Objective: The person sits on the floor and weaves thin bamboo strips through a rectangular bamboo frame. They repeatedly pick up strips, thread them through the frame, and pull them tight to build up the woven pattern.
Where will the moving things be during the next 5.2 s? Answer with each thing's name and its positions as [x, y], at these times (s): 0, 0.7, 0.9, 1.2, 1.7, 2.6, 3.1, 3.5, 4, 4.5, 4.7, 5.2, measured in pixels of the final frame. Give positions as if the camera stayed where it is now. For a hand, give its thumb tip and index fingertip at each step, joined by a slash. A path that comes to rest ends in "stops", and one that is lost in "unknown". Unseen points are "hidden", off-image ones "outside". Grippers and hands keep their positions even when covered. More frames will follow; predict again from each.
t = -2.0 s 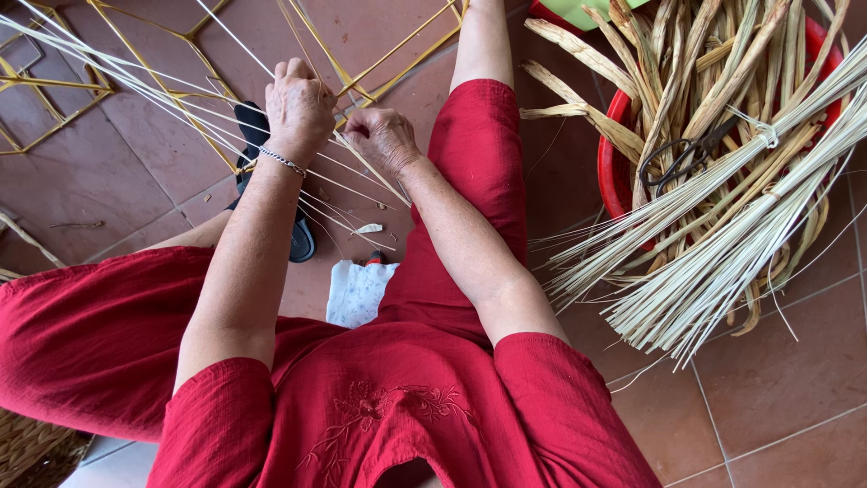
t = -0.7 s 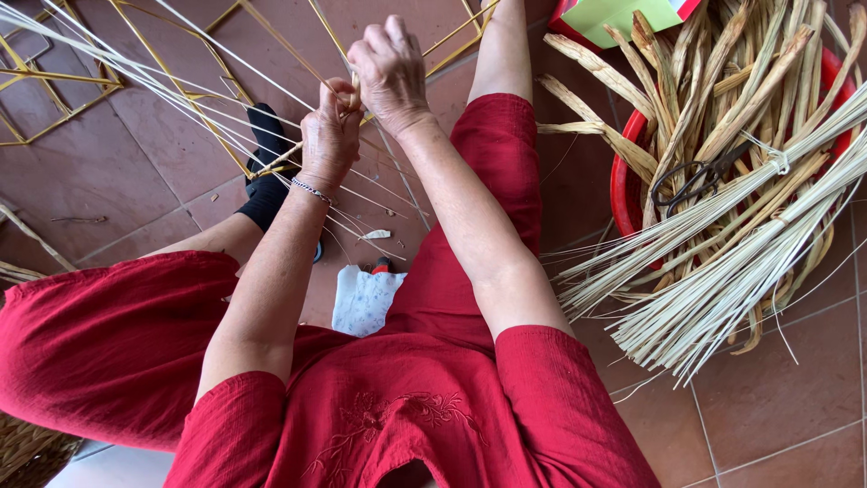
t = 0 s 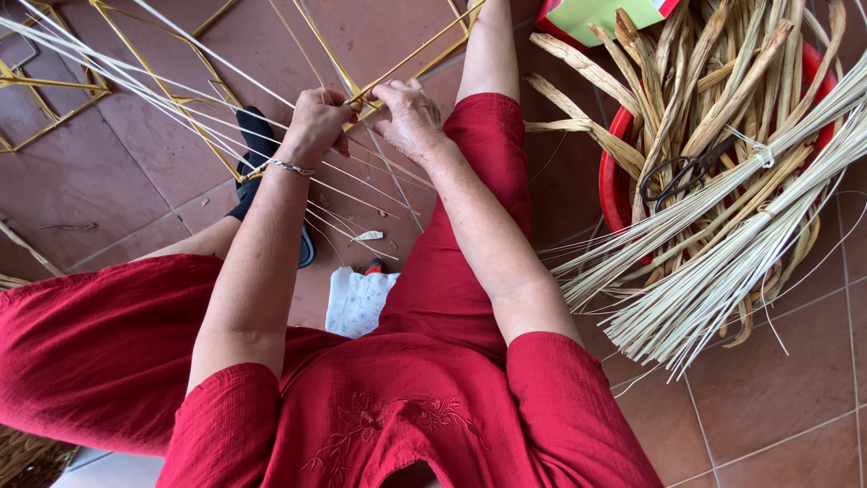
yellow rectangular frame with white spokes: [291, 65] [286, 63] [287, 63] [288, 63] [288, 63] [288, 62] [288, 61] [286, 60] [293, 34] [299, 30] [291, 35] [280, 28]
thin tan binding strip: [314, 70] [306, 68] [317, 73] [384, 51] [300, 63] [304, 65] [351, 57] [292, 67] [356, 94] [344, 91] [335, 91] [322, 83]
bunch of dried tan stalks: [715, 88] [715, 88] [715, 88] [715, 88] [715, 88] [715, 88] [715, 88] [715, 88] [715, 88] [715, 88] [715, 88] [705, 111]
left hand: [357, 104]/[357, 109] [350, 97]/[341, 91] [348, 97]/[343, 92] [353, 104]/[346, 104] [362, 102]/[334, 82] [363, 93]/[348, 90] [362, 95]/[371, 92] [321, 92]/[309, 65] [350, 101]/[349, 99] [331, 96]/[333, 91] [326, 82]/[329, 85] [314, 81]/[313, 82]
right hand: [374, 123]/[374, 101] [334, 77]/[347, 71] [332, 54]/[338, 64] [369, 57]/[368, 62] [370, 122]/[377, 107] [366, 74]/[369, 74] [381, 104]/[383, 83] [374, 91]/[379, 97] [356, 86]/[360, 94] [358, 80]/[357, 86] [453, 89]/[446, 86] [660, 112]/[720, 93]

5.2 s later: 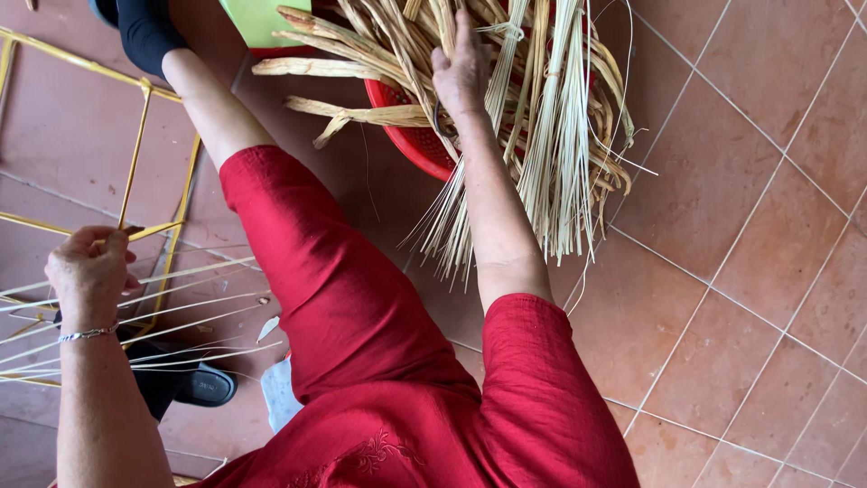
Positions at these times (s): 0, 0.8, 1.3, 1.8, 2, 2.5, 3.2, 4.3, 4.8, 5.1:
yellow rectangular frame with white spokes: [47, 217] [43, 228] [44, 233] [50, 233] [47, 234] [48, 234] [50, 236] [49, 223] stops
thin tan binding strip: [133, 230] [126, 250] [126, 251] [131, 250] [132, 251] [128, 250] [131, 249] [142, 234] [143, 237] hidden
bunch of dried tan stalks: [440, 27] [415, 11] outside outside [451, 3] [491, 7] [473, 6] [478, 2] [473, 5] outside
left hand: [122, 234]/[124, 234] [115, 254]/[118, 257] [116, 258]/[119, 260] [121, 257]/[124, 259] [122, 258]/[123, 256] [119, 258]/[122, 261] [122, 257]/[121, 255] [136, 241]/[136, 238] [132, 239]/[137, 237] [162, 228]/[160, 224]
right hand: [434, 40]/outside [404, 44]/[424, 45] [449, 24]/[457, 31] [427, 49]/[430, 7] [451, 29]/[456, 15] [476, 4]/[492, 19] [427, 44]/[429, 38] [469, 9]/[472, 14] [464, 10]/outside [407, 24]/[409, 17]

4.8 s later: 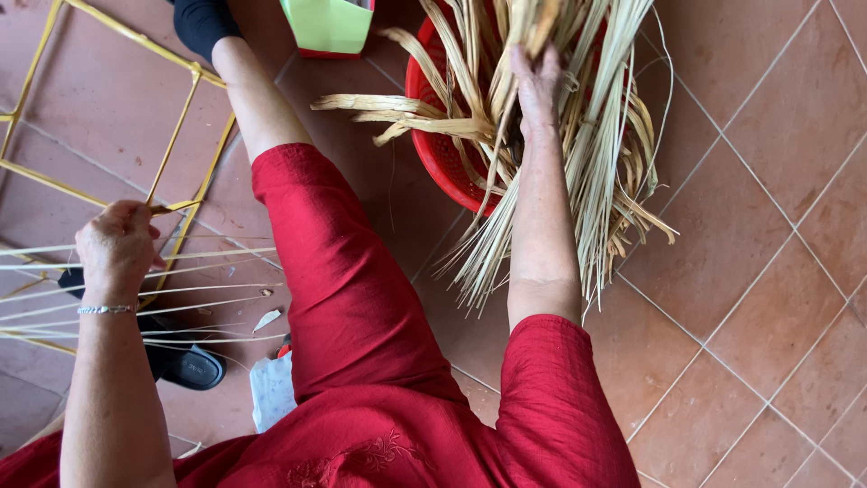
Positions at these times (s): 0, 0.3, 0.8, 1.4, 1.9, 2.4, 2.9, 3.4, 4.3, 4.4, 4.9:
yellow rectangular frame with white spokes: [70, 183] [69, 179] [101, 133] [86, 15] [90, 11] [97, 5] [99, 11] [128, 92] [128, 175] [129, 176] [137, 175]
bunch of dried tan stalks: [522, 41] [477, 12] stops
long dried tan stalk: hidden hidden hidden hidden hidden hidden outside outside [281, 258] [284, 256] [299, 257]
left hand: [147, 209]/[152, 208] [179, 204]/[178, 199] [248, 205]/[227, 192] outside [211, 381]/[221, 386] [199, 438]/[185, 431] outside outside [198, 200]/[191, 191] [192, 193]/[188, 185] [185, 192]/[175, 183]
right hand: [511, 42]/[532, 23] [455, 48]/[458, 41] [216, 131]/[211, 104] [218, 39]/[240, 53] [204, 38]/[217, 43] [233, 32]/[250, 44] [239, 41]/[248, 44] [234, 102]/[230, 89] [230, 180]/[225, 180] [236, 182]/[232, 181] [222, 191]/[217, 187]

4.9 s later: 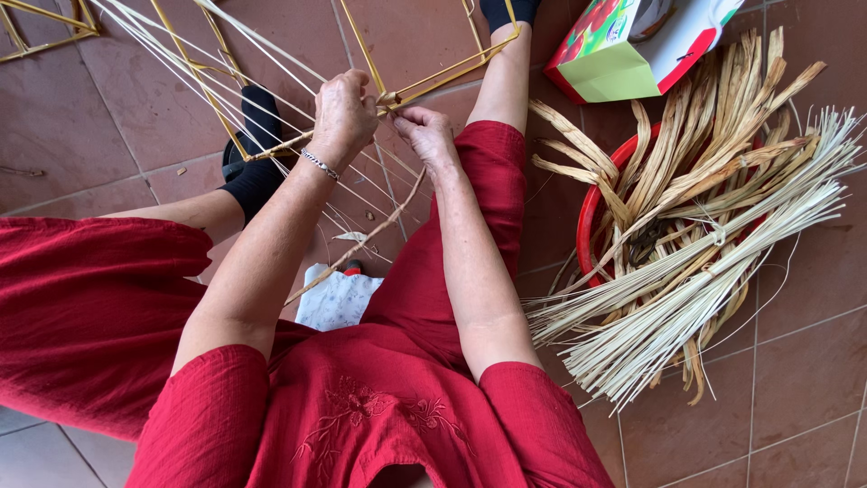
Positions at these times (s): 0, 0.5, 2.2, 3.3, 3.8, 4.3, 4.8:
yellow rectangular frame with white spokes: [345, 54] [340, 54] [307, 47] stops
long dried tan stalk: [401, 206] [403, 205] [427, 24] [423, 74] [429, 102] [424, 50] [402, 40]
left hand: [367, 94]/[365, 81] [359, 87]/[362, 95] [387, 95]/[386, 94] [381, 101]/[382, 87] [388, 99]/[381, 93] [384, 114]/[383, 90] [387, 101]/[390, 100]
right hand: [390, 114]/[386, 108] [375, 100]/[369, 97] outside/[458, 5] [398, 124]/[401, 125] [415, 129]/[417, 137] outside outside/[440, 10]

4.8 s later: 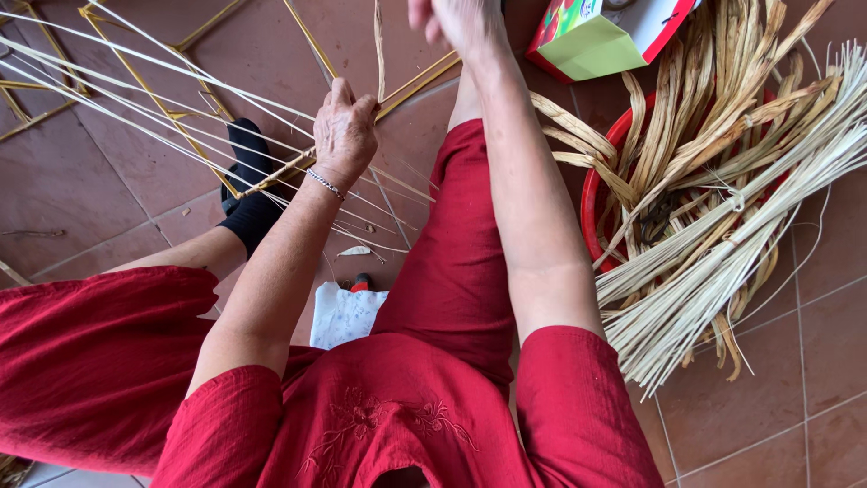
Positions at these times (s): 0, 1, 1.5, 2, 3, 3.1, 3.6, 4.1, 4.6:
yellow rectangular frame with white spokes: [284, 76] [307, 71] [305, 60] [314, 54] [310, 89] [309, 92] [308, 78] stops
long dried tan stalk: [379, 47] [421, 95] [422, 142] [421, 190] [383, 145] stops
single thin white reed: hidden hidden hidden hidden [614, 256] [611, 259] [597, 263] [530, 275] [304, 168]
left hand: [372, 111]/[375, 110] [222, 160]/[214, 155] [202, 133]/[195, 127] [179, 112]/[180, 105] unknown
right hand: outside/[409, 13] [415, 115]/[411, 110] [404, 148]/[396, 129] [388, 179]/[386, 156] [576, 272]/[582, 283] [574, 273]/[581, 285] [570, 272]/[575, 276] [512, 288]/[515, 275] [305, 263]/[306, 240]

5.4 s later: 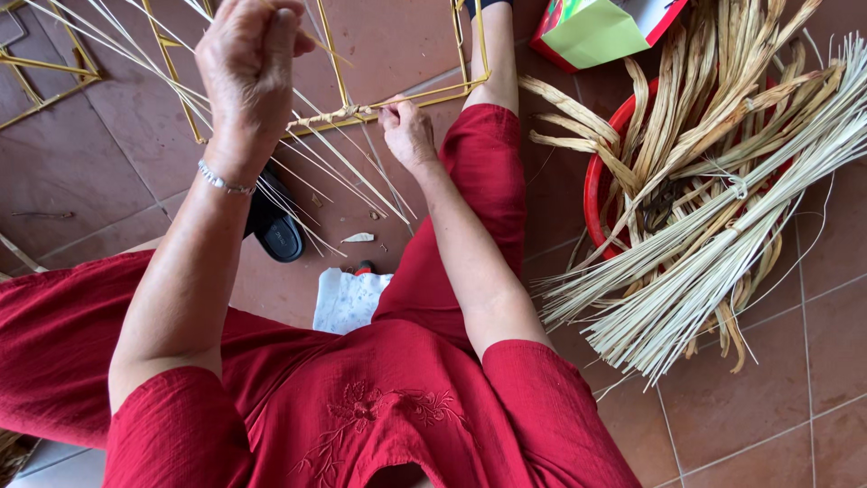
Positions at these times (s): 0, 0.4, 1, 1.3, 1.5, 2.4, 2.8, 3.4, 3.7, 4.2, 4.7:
long dried tan stalk: [389, 108] [393, 128] [410, 118] [399, 38] [387, 31] [346, 46] [369, 37] [392, 91] [391, 103] [410, 71] [400, 127]
single thin white reed: [291, 24] [350, 92] [360, 94] [359, 106] [361, 110] [363, 106] [360, 103] [351, 104] [351, 101] [361, 104] [364, 105]
left hand: [283, 15]/[293, 17] [352, 45]/[355, 44] [357, 96]/[362, 93] [369, 107]/[362, 98] [369, 101]/[376, 97] [371, 107]/[369, 105] [368, 109]/[372, 107] [370, 109]/[367, 106] [367, 107]/[372, 103] [375, 117]/[366, 97] [377, 120]/[382, 114]
right hand: [373, 95]/[380, 93] [393, 123]/[403, 128] [385, 66]/[378, 79] outside outside/[393, 8] [375, 127]/[376, 128] [362, 134]/[369, 126] [352, 133]/[365, 135] [365, 131]/[375, 138] [407, 60]/[424, 62] [388, 60]/[403, 54]

